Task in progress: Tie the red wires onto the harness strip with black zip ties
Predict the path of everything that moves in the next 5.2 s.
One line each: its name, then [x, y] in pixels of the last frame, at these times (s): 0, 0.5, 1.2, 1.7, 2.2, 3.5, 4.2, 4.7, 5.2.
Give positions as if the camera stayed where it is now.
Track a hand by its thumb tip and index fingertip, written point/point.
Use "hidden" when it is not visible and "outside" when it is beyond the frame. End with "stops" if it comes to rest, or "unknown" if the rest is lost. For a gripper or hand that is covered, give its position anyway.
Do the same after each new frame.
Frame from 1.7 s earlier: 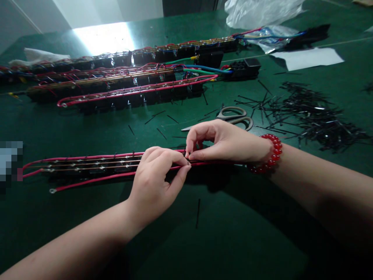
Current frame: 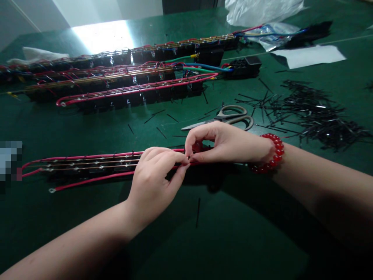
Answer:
left hand: [184, 162]/[187, 165] [185, 162]/[187, 161] [184, 162]/[187, 162] [184, 162]/[188, 160] [190, 168]/[190, 162] [191, 166]/[187, 167] [187, 164]/[186, 166] stops
right hand: [190, 160]/[189, 159] [192, 161]/[188, 158] [190, 157]/[189, 159] [189, 153]/[190, 152] [187, 147]/[189, 149] [190, 168]/[186, 166] [189, 163]/[187, 164] [188, 159]/[187, 159] [186, 155]/[188, 156]

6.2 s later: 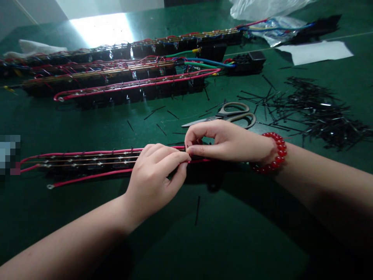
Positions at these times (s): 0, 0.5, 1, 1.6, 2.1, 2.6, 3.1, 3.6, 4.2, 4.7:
black harness strip with red wires: [141, 162] [141, 161] [141, 161] [140, 161] [141, 160] [142, 160] [141, 160] [142, 160] [143, 160] [147, 156]
black zip tie: [188, 154] [189, 153] [190, 151] [192, 148] [192, 147] [192, 142] [188, 148] hidden hidden hidden
left hand: [185, 160]/[189, 161] [185, 161]/[189, 162] [185, 160]/[191, 161] [185, 160]/[191, 163] [184, 163]/[188, 161] [179, 160]/[182, 143] [178, 157]/[182, 145] [179, 155]/[180, 143] [173, 159]/[180, 141] [172, 159]/[181, 142]
right hand: [187, 151]/[189, 152] [187, 151]/[189, 152] [188, 149]/[192, 150] [189, 145]/[195, 146] [190, 144]/[194, 145] [193, 130]/[198, 131] [189, 142]/[194, 143] [197, 170]/[202, 178] [182, 156]/[183, 148] [197, 149]/[187, 146]

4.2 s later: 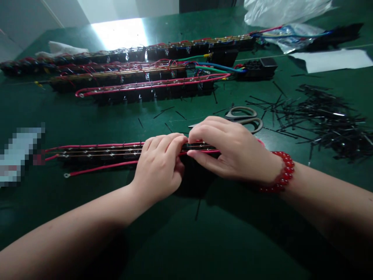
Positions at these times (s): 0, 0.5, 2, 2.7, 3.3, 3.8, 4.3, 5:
black harness strip with red wires: [152, 154] [155, 151] [160, 152] stops
black zip tie: [198, 208] [198, 208] [198, 208] [201, 201] [205, 197] [192, 167] hidden hidden
left hand: [179, 156]/[187, 140] [178, 156]/[187, 141] [194, 188]/[204, 192] [203, 195]/[204, 195] [202, 190]/[201, 191] [190, 165]/[189, 165] [190, 159]/[194, 133] [186, 154]/[187, 137]
right hand: [188, 153]/[189, 146] [203, 149]/[193, 145] [192, 153]/[184, 143] stops

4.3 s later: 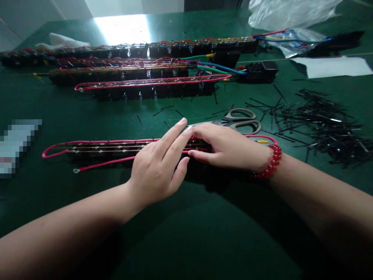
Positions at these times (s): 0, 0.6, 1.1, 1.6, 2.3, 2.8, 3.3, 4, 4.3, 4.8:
black zip tie: hidden hidden hidden hidden hidden hidden hidden hidden [264, 127] [259, 121]
left hand: [187, 158]/[192, 132] [184, 153]/[186, 136] [177, 154]/[188, 138] stops
right hand: [190, 153]/[184, 142] [190, 153]/[184, 142] [203, 160]/[196, 144] [227, 129]/[229, 124] [270, 124]/[271, 104] [257, 114]/[263, 103] unknown

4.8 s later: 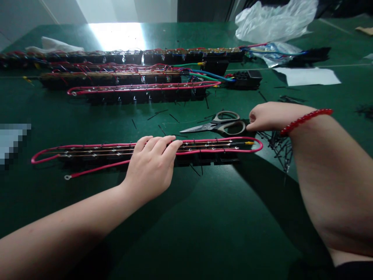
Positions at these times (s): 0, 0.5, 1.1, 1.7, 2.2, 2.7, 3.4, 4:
black zip tie: [247, 124] [244, 125] [197, 164] [198, 173] [193, 178] [187, 136] [185, 139] [185, 141]
right hand: [247, 128]/[256, 129] [241, 134]/[251, 134] [203, 163]/[207, 169] [207, 178]/[210, 181] [204, 179]/[203, 185] [188, 143]/[186, 135] [187, 140]/[184, 137] [184, 138]/[185, 139]

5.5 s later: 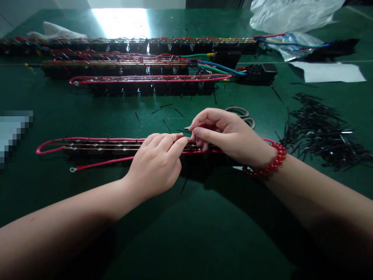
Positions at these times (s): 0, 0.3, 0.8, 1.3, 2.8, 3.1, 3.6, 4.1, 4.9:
black harness strip with red wires: [155, 149] [155, 149] [155, 149] [155, 149] [153, 150] [154, 149] [154, 149] [154, 149] [151, 156]
black zip tie: [194, 138] [194, 138] [194, 139] [194, 141] [193, 142] [194, 142] [193, 140] [194, 131] [189, 139]
right hand: [192, 132]/[192, 131] [191, 133]/[192, 131] [192, 134]/[192, 132] [191, 135]/[191, 134] [190, 137]/[189, 138] [190, 137]/[190, 137] [190, 135]/[191, 135] [197, 118]/[202, 118] [189, 137]/[187, 138]

